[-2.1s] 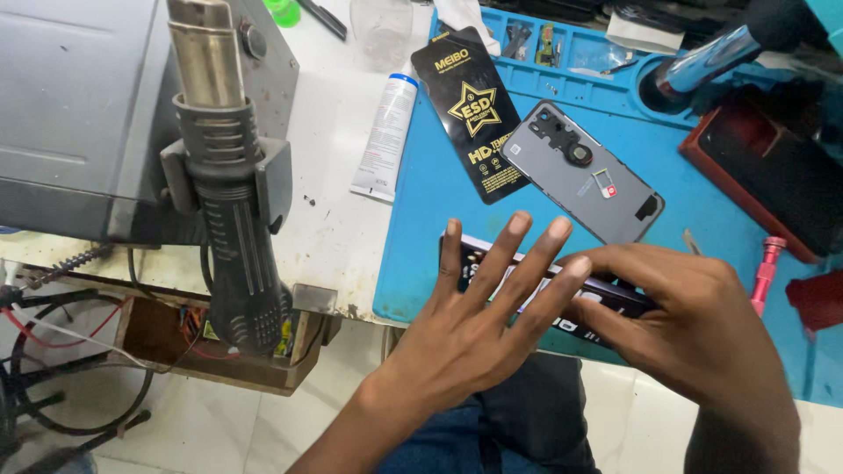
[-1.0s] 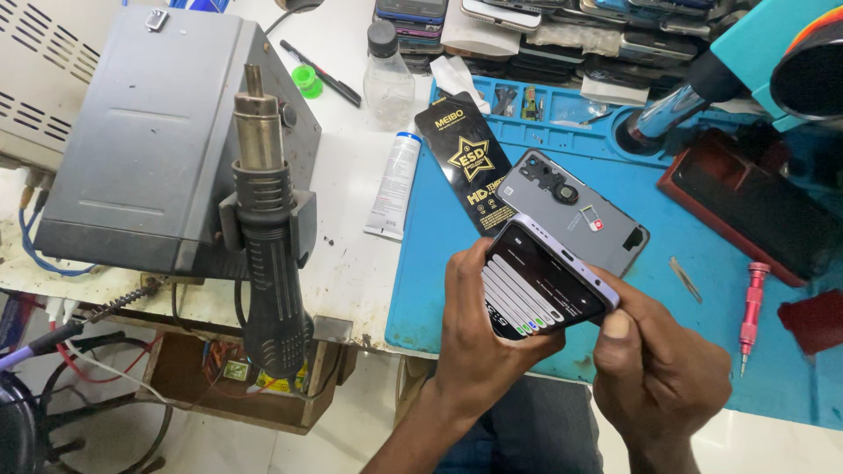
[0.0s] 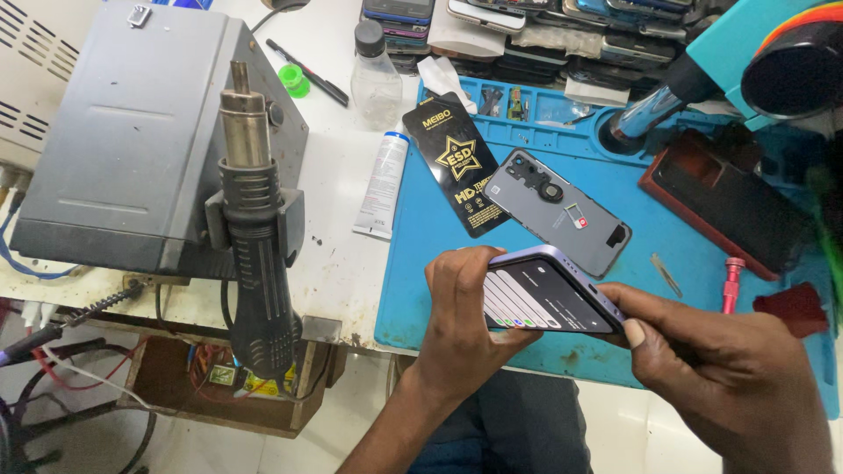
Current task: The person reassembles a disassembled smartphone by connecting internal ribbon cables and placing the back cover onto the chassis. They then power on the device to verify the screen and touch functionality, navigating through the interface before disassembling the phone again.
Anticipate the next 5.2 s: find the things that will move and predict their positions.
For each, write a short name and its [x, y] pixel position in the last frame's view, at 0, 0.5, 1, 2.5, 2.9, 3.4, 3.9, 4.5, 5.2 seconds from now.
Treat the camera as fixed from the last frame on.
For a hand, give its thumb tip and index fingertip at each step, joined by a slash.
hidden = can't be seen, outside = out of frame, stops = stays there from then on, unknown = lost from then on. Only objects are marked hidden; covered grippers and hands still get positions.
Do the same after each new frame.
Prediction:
lavender smartphone without back cover: [543, 292] [510, 382] [515, 397] outside [454, 472] [455, 458] [442, 450] [436, 449] [441, 457]
left hand: [552, 325]/[495, 250] [483, 425]/[563, 357] [484, 404]/[561, 409] outside/[461, 452] outside/[469, 466] [480, 458]/[466, 465] [461, 453]/[459, 461] [451, 466]/[466, 444] [454, 473]/[455, 455]
right hand: [632, 331]/[620, 297] [646, 338]/[653, 278] [577, 367]/[584, 308] outside/[504, 468] [494, 470]/[485, 452] [492, 439]/[480, 424] [486, 422]/[470, 403] [472, 423]/[471, 409] [482, 434]/[482, 422]

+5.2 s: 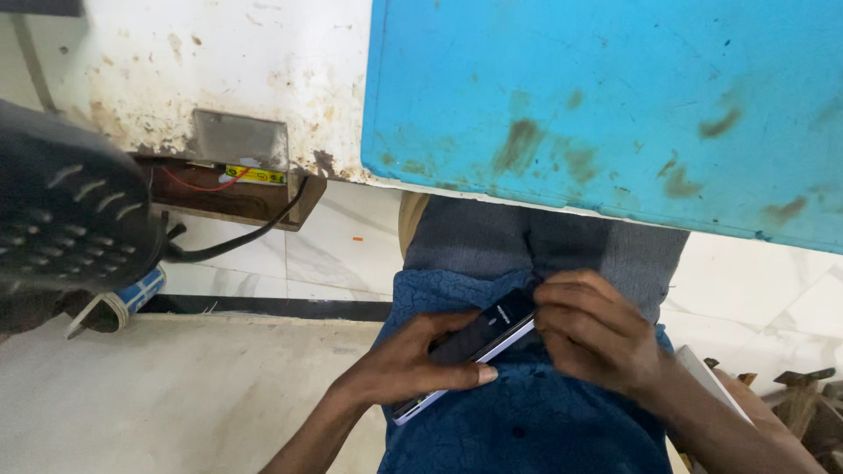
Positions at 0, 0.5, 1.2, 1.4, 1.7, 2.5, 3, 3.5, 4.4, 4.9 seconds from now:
lavender smartphone without back cover: [470, 345] [470, 348] [547, 362] [548, 361] [533, 358] [535, 363] [500, 390] [560, 365] outside outside
left hand: [488, 377]/[488, 329] [477, 379]/[482, 319] [561, 439]/[569, 317] [555, 431]/[563, 320] [525, 407]/[551, 325] [569, 451]/[512, 281] [604, 464]/[516, 318] outside/[688, 326] unknown
right hand: [535, 321]/[540, 312] [522, 324]/[545, 302] [598, 364]/[619, 341] [594, 354]/[608, 337] [570, 361]/[593, 331] [621, 390]/[590, 282] [660, 388]/[633, 321] [781, 358]/[761, 318] outside outside

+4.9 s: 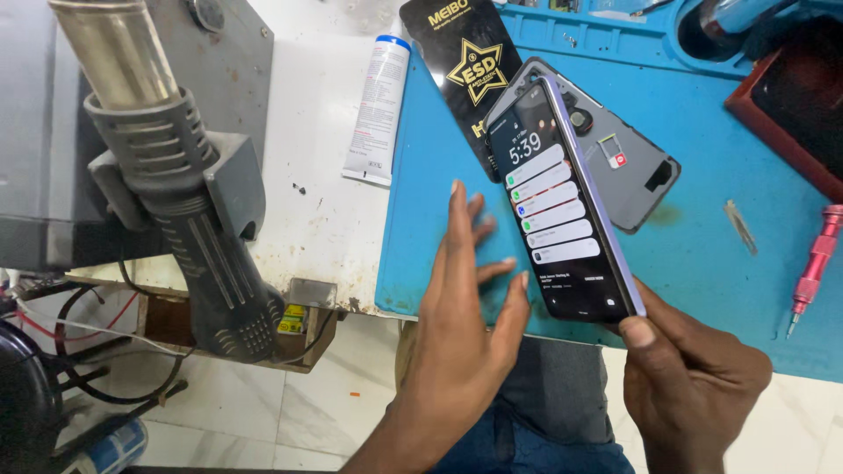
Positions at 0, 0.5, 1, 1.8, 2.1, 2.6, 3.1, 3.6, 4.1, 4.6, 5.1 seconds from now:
lavender smartphone without back cover: [560, 204] [509, 236] [521, 240] [557, 240] [572, 241] [573, 244] [570, 243] [528, 231] [547, 235] stops
left hand: [534, 289]/[459, 190] [599, 357]/[501, 197] [612, 358]/[479, 203] [626, 370]/[505, 211] [637, 367]/[509, 211] [640, 369]/[511, 212] [637, 370]/[509, 209] [616, 359]/[485, 205] [619, 378]/[497, 208] stops
right hand: [628, 320]/[638, 281] [576, 348]/[579, 320] [650, 323]/[663, 268] [588, 284]/[635, 172] [625, 247]/[669, 132] [621, 205]/[659, 120] [625, 164]/[644, 107] [583, 317]/[600, 244] [617, 299]/[611, 278] [605, 292]/[605, 251] [593, 283]/[588, 243]

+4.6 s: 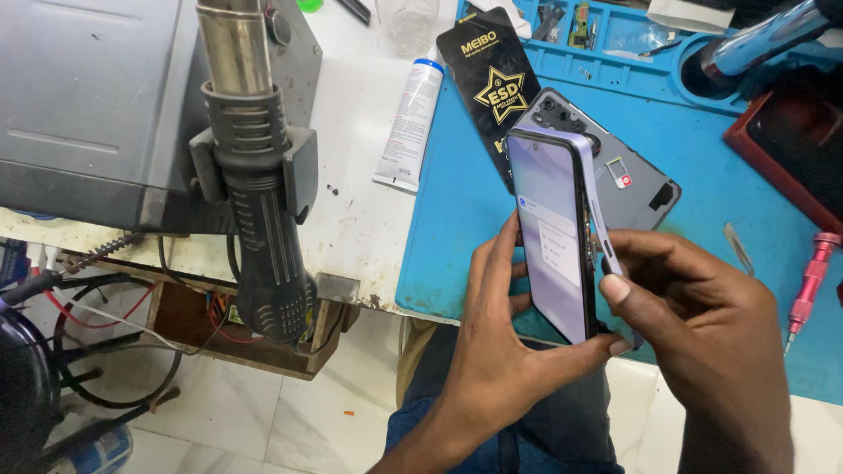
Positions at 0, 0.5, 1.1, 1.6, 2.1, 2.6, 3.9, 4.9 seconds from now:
lavender smartphone without back cover: [560, 234] [557, 231] [559, 225] [565, 227] [630, 239] [650, 229] [725, 214] [635, 276]
left hand: [618, 350]/[515, 209] [618, 351]/[517, 208] [614, 345]/[520, 208] [624, 345]/[522, 207] [627, 346]/[539, 218] [615, 324]/[554, 212] [631, 317]/[623, 276] [610, 332]/[659, 238]
right hand: [609, 283]/[609, 249] [599, 272]/[594, 241] [612, 264]/[602, 238] [649, 255]/[667, 197] [734, 194]/[722, 142] [784, 213]/[789, 167] [618, 303]/[697, 188] [603, 302]/[696, 201]

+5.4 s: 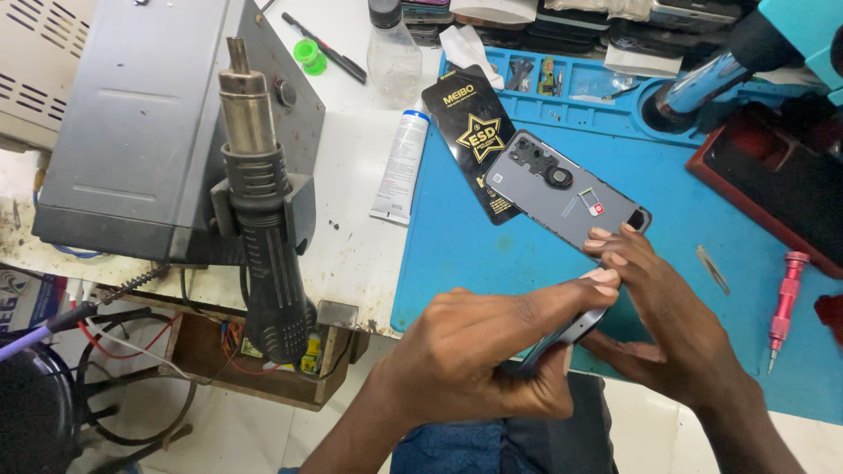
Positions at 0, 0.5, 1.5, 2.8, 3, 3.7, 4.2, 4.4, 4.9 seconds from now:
lavender smartphone without back cover: [566, 334] [574, 301] [592, 317] [588, 316] [577, 319] [585, 311] stops
left hand: [556, 346]/[582, 294] [531, 332]/[551, 287] [523, 398]/[487, 267] [545, 395]/[507, 279] [535, 378]/[512, 258] [490, 355]/[493, 347] [507, 347]/[508, 337] [495, 332]/[501, 325] [498, 345]/[500, 340]
right hand: [577, 342]/[608, 252] [590, 322]/[619, 252] [605, 333]/[595, 306] [597, 335]/[597, 306] [599, 352]/[586, 321] [618, 360]/[601, 337] stops

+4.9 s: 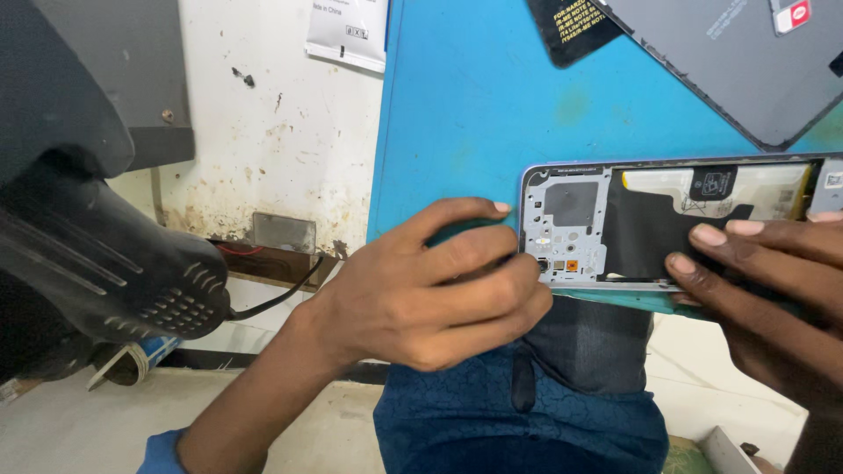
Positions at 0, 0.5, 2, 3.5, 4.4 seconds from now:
lavender smartphone without back cover: [685, 229] [691, 221] [525, 415] [551, 365] [547, 361]
left hand: [529, 303]/[533, 295] [512, 285]/[529, 271] outside/[538, 358] [562, 408]/[573, 327] [568, 392]/[586, 326]
right hand: [692, 296]/[674, 272] [693, 294]/[679, 264] [536, 422]/[567, 369] [568, 405]/[576, 367] [568, 391]/[570, 362]

